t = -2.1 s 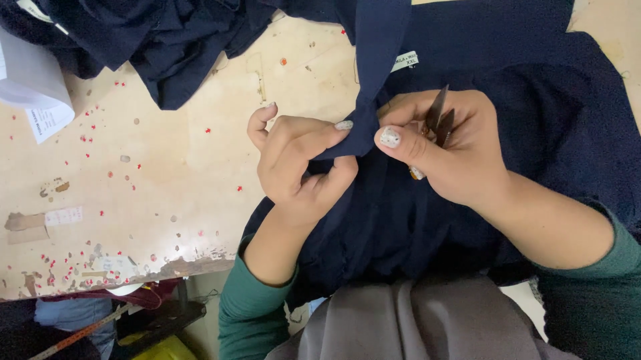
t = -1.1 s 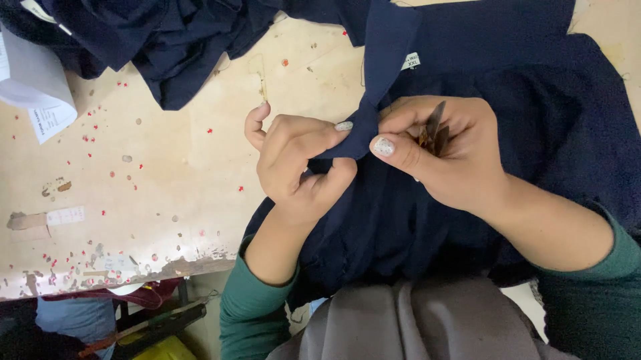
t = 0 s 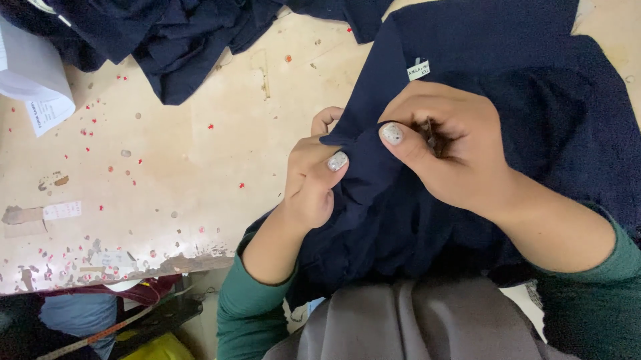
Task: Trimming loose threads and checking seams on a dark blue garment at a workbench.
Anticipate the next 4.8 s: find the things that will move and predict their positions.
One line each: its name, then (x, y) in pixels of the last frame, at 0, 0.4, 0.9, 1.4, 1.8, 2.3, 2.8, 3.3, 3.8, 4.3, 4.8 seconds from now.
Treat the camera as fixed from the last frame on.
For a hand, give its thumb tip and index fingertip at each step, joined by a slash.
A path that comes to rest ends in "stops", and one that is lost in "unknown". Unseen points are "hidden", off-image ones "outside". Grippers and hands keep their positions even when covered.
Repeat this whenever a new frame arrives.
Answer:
dark blue collared shirt: (441, 190) (436, 189) (435, 188) (436, 187) (433, 187) (423, 194) (419, 203) (437, 202) (397, 199) (410, 201) (423, 199)
orange-handled thread snips: (433, 138) (424, 147) (435, 128) (419, 148) (425, 142) (408, 182) (427, 193) (408, 90) (333, 79) (335, 74) (329, 103)
left hand: (343, 152)/(323, 178) (356, 144)/(347, 159) (354, 142)/(346, 160) (355, 140)/(336, 164) (340, 133)/(338, 162) (313, 128)/(323, 154) (314, 149)/(314, 185) (333, 158)/(320, 190) (325, 171)/(333, 176) (324, 169)/(327, 175) (318, 161)/(311, 186)
right hand: (385, 126)/(393, 148) (378, 131)/(395, 144) (392, 121)/(397, 143) (373, 137)/(388, 148) (377, 132)/(391, 148) (375, 129)/(361, 137) (389, 138)/(382, 155) (329, 91)/(347, 109) (282, 126)/(297, 110) (272, 110)/(296, 106) (273, 134)/(262, 146)

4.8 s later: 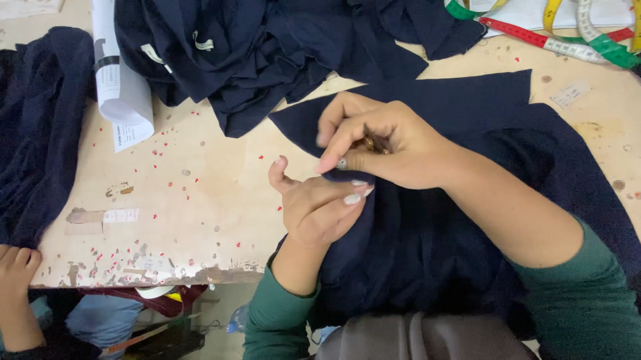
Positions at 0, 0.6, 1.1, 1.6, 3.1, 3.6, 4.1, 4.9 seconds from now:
dark blue collared shirt: (441, 215) (414, 215) (409, 207) (400, 208) (404, 208) (403, 207) (398, 208) (369, 205)
orange-handled thread snips: (376, 141) (386, 144) (390, 136) (385, 144) (393, 140) (391, 139) (384, 135) (415, 92)
left hand: (360, 183)/(355, 200) (303, 177)/(297, 147) (307, 170)/(315, 177) (300, 167)/(317, 174) (306, 168)/(321, 180) (303, 168)/(321, 179) (308, 168)/(320, 167) (287, 176)/(309, 173)
right hand: (334, 159)/(326, 166) (337, 165)/(340, 170) (339, 161)/(336, 161) (334, 165)/(337, 166) (349, 169)/(334, 169) (345, 169)/(334, 166) (334, 163)/(348, 141) (374, 104)/(375, 112)

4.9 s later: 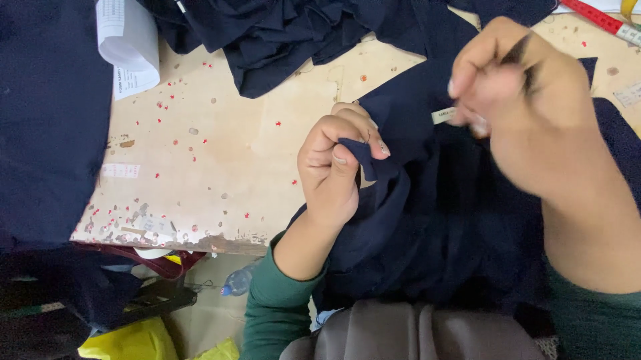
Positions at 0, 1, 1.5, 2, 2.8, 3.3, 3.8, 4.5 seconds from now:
dark blue collared shirt: (441, 200) (457, 211) (478, 191) (429, 191) (428, 232) (428, 227) (428, 228) (433, 219)
orange-handled thread snips: (521, 62) (424, 140) (623, 15) outside outside stops
left hand: (343, 152)/(363, 150) (361, 154)/(371, 151) (342, 105)/(320, 132) (288, 109)/(278, 96) (269, 155)/(262, 147) (283, 156)/(274, 153) (277, 174)/(278, 167) (281, 171)/(282, 163)
right hand: (476, 71)/(460, 83) (407, 150)/(419, 131) (619, 52)/(620, 19) outside (566, 177)/(568, 147) (608, 176)/(596, 157) (610, 193)/(634, 173) (614, 187)/outside

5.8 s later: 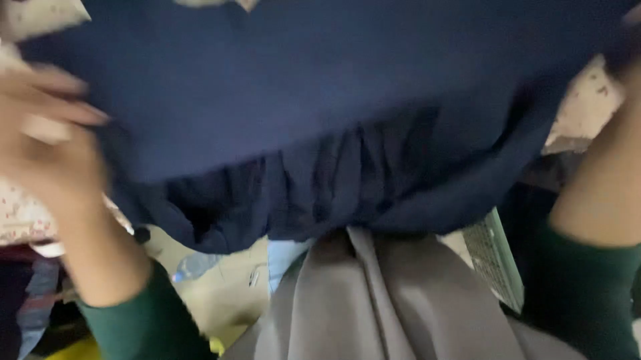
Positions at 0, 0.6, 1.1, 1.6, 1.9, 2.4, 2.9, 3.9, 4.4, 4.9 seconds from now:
dark blue collared shirt: (320, 120) (342, 155) (346, 150) (136, 220) (176, 110) (311, 159) (314, 194) (354, 225) (309, 131) (298, 126)
left hand: (74, 106)/(99, 118) (178, 146)/(189, 152) (195, 113)/(200, 108) outside outside (271, 79)/(269, 65) (320, 154)/(324, 157) (304, 259)/(294, 248) (78, 101)/(31, 79) (340, 185)/(336, 168)
right hand: (594, 90)/(581, 83) (534, 94)/(526, 103) outside/(529, 0) (306, 162)/(282, 123) (339, 78)/(322, 58) (413, 92)/(447, 10) (367, 96)/(341, 27) (529, 116)/(505, 97) outside outside

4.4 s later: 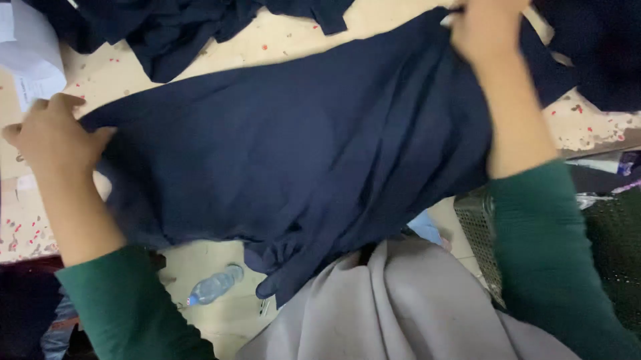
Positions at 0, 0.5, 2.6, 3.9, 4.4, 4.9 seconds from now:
dark blue collared shirt: (320, 150) (311, 146) (317, 160) (339, 184) (337, 170) (315, 173)
left hand: (131, 128)/(98, 111) (349, 192)/(345, 177) (107, 141)/(99, 134) (76, 212)/(78, 210) unknown
right hand: (463, 8)/(476, 8) (454, 28)/(466, 20) (529, 42)/(523, 28) (579, 112)/(577, 129) outside/(616, 77) (539, 47)/(525, 68)

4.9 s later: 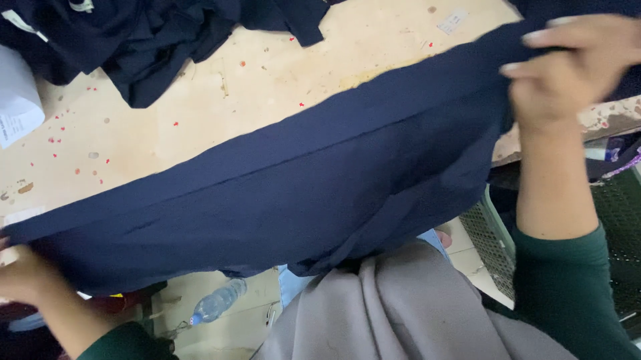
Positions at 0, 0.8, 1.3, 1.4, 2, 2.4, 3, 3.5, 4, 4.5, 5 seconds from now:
dark blue collared shirt: (306, 185) (328, 179) (336, 167) (337, 169) (328, 175) (333, 174) (298, 170) (303, 169) (308, 157) (302, 154) (306, 161)
orange-handled thread snips: hidden hidden hidden hidden hidden hidden hidden (339, 108) (345, 106) (462, 30) (395, 23)
left hand: (12, 244)/(8, 237) (368, 176)/(342, 128) (365, 173)/(347, 124) (365, 174)/(347, 125) (316, 138)/(343, 130) (296, 83)/(305, 82) (305, 96)/(306, 96) (307, 101)/(300, 95) (310, 96)/(303, 90) (306, 98)/(295, 118) (315, 105)/(305, 96)
right hand: (517, 48)/(505, 68) (364, 120)/(361, 101) unknown

